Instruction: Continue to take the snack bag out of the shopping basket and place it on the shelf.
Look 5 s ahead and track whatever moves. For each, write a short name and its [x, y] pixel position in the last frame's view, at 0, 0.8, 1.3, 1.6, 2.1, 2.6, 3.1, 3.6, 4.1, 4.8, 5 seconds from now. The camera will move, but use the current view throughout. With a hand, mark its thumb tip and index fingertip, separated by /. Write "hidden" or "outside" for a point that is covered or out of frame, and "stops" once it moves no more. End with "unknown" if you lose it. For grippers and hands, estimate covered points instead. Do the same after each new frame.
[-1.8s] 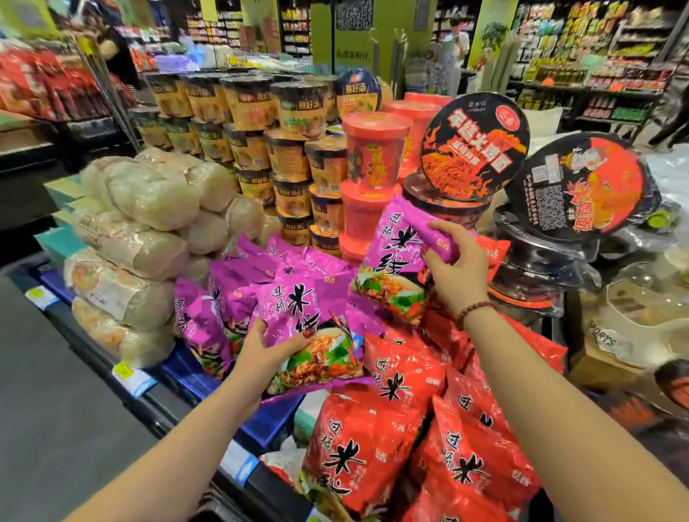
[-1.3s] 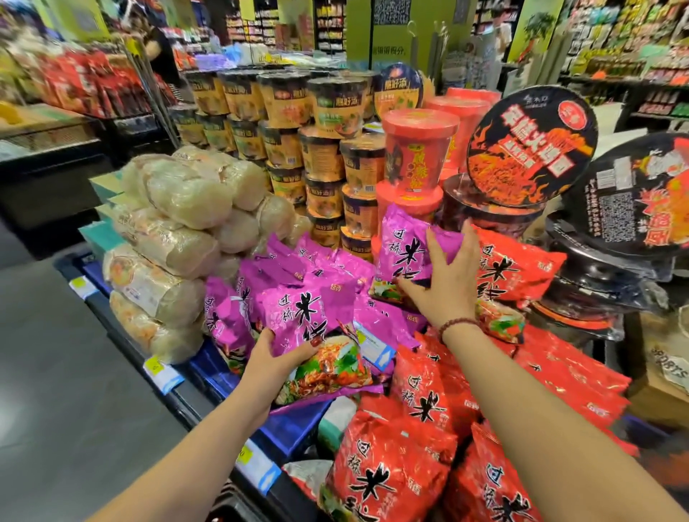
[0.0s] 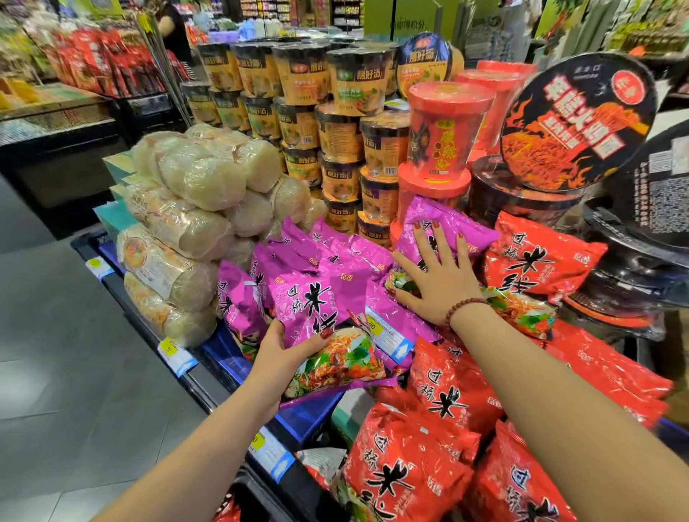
purple rice noodle bag: [326, 332] [314, 347] [310, 341] [303, 350] [300, 336] [284, 344] stops
left hand: [327, 332]/[298, 302] [311, 365]/[294, 328] [255, 431]/[253, 412] [246, 433]/[254, 403] [250, 438]/[252, 404] [260, 432]/[255, 399] outside/[180, 495] outside outside outside outside
right hand: [391, 288]/[394, 245] [317, 353]/[337, 345] [308, 346]/[328, 359] [292, 372]/[354, 344] [275, 383]/[293, 324] [263, 401]/[271, 342] outside/[236, 517] outside outside outside outside

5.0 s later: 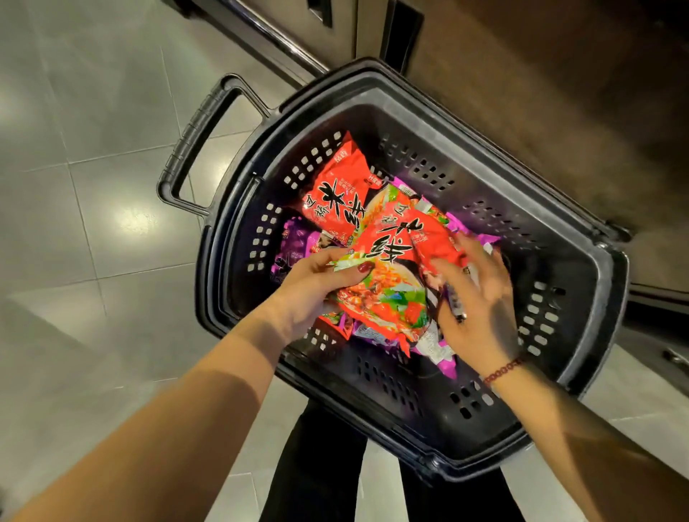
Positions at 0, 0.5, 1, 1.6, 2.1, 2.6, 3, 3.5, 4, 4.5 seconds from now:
red rice noodle bag: [393, 269] [338, 271] [294, 266] [274, 284] hidden hidden hidden hidden hidden hidden
red rice noodle bag: [344, 194] [344, 194] [357, 197] [432, 230] hidden hidden hidden hidden hidden hidden
left hand: [365, 277]/[362, 259] [344, 295]/[345, 280] [314, 289]/[305, 280] [280, 311]/[266, 292] unknown
right hand: [449, 294]/[433, 255] [353, 275]/[356, 244] [362, 227]/[386, 192] [426, 273]/[438, 245] unknown

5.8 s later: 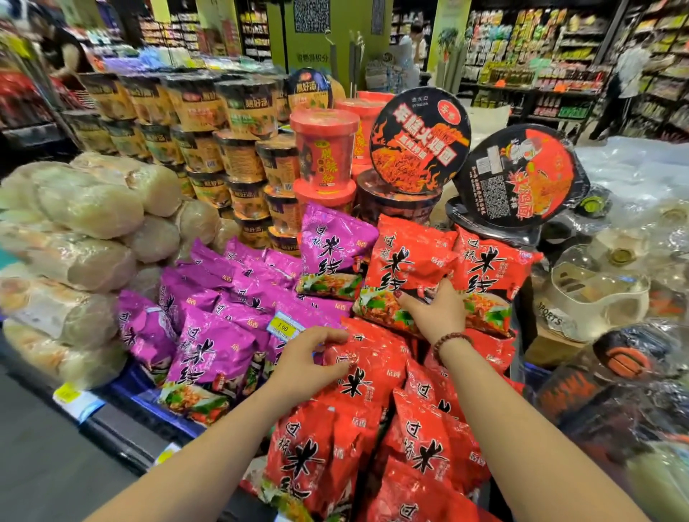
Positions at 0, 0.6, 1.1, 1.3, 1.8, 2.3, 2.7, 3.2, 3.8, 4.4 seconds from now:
left hand: [354, 367]/[351, 338] [322, 374]/[320, 347] [170, 448]/[192, 397] outside/[105, 476] outside outside outside outside outside outside
right hand: [397, 290]/[424, 289] [379, 319]/[388, 261] [214, 450]/[237, 386] outside/[167, 483] outside outside outside outside outside outside

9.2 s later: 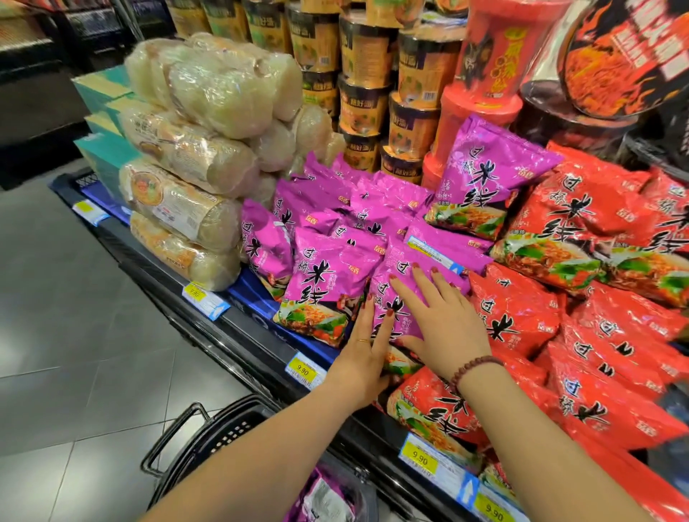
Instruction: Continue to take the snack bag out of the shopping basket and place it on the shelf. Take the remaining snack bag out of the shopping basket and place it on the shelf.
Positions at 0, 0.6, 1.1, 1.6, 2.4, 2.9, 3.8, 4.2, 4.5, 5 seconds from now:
purple rice noodle bag: [404, 312] [391, 321] [388, 326] [401, 315] stops
purple rice noodle bag: [280, 478] [280, 478] [280, 478] [280, 478] [280, 478] [280, 478] [280, 478] [276, 473] [278, 478] [254, 502]
purple rice noodle bag: [266, 248] [271, 238] stops
left hand: [394, 371]/[389, 306] [313, 293]/[282, 237] [320, 291]/[303, 227] [321, 323]/[342, 271] [290, 326]/[303, 285] [157, 460]/[171, 428] outside/[165, 493] outside/[164, 492] outside/[164, 494] outside/[245, 494]
right hand: [393, 333]/[393, 269] [387, 339]/[392, 274] [387, 339]/[392, 274] [368, 347]/[362, 287] [359, 378]/[362, 309] [245, 504]/[256, 445] [252, 513]/[275, 467] [270, 496]/[277, 460] [276, 484]/[277, 471] [262, 488]/[262, 491]

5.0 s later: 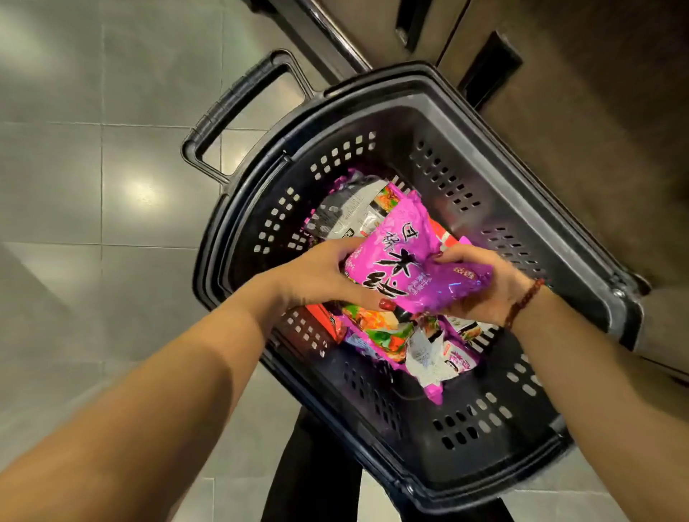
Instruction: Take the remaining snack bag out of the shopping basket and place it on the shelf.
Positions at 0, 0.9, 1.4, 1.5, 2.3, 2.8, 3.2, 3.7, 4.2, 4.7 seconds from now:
purple rice noodle bag: [404, 274] [330, 246] [336, 249] [325, 252] hidden hidden hidden hidden hidden hidden
purple rice noodle bag: [382, 316] [386, 316] [452, 337] [496, 348] hidden hidden hidden hidden hidden hidden
left hand: [383, 305]/[389, 259] [334, 259]/[321, 241] [335, 279]/[317, 244] [330, 289]/[305, 253] unknown
right hand: [433, 260]/[423, 263] [365, 300]/[414, 315] [454, 345]/[453, 316] [513, 363]/[517, 338] unknown

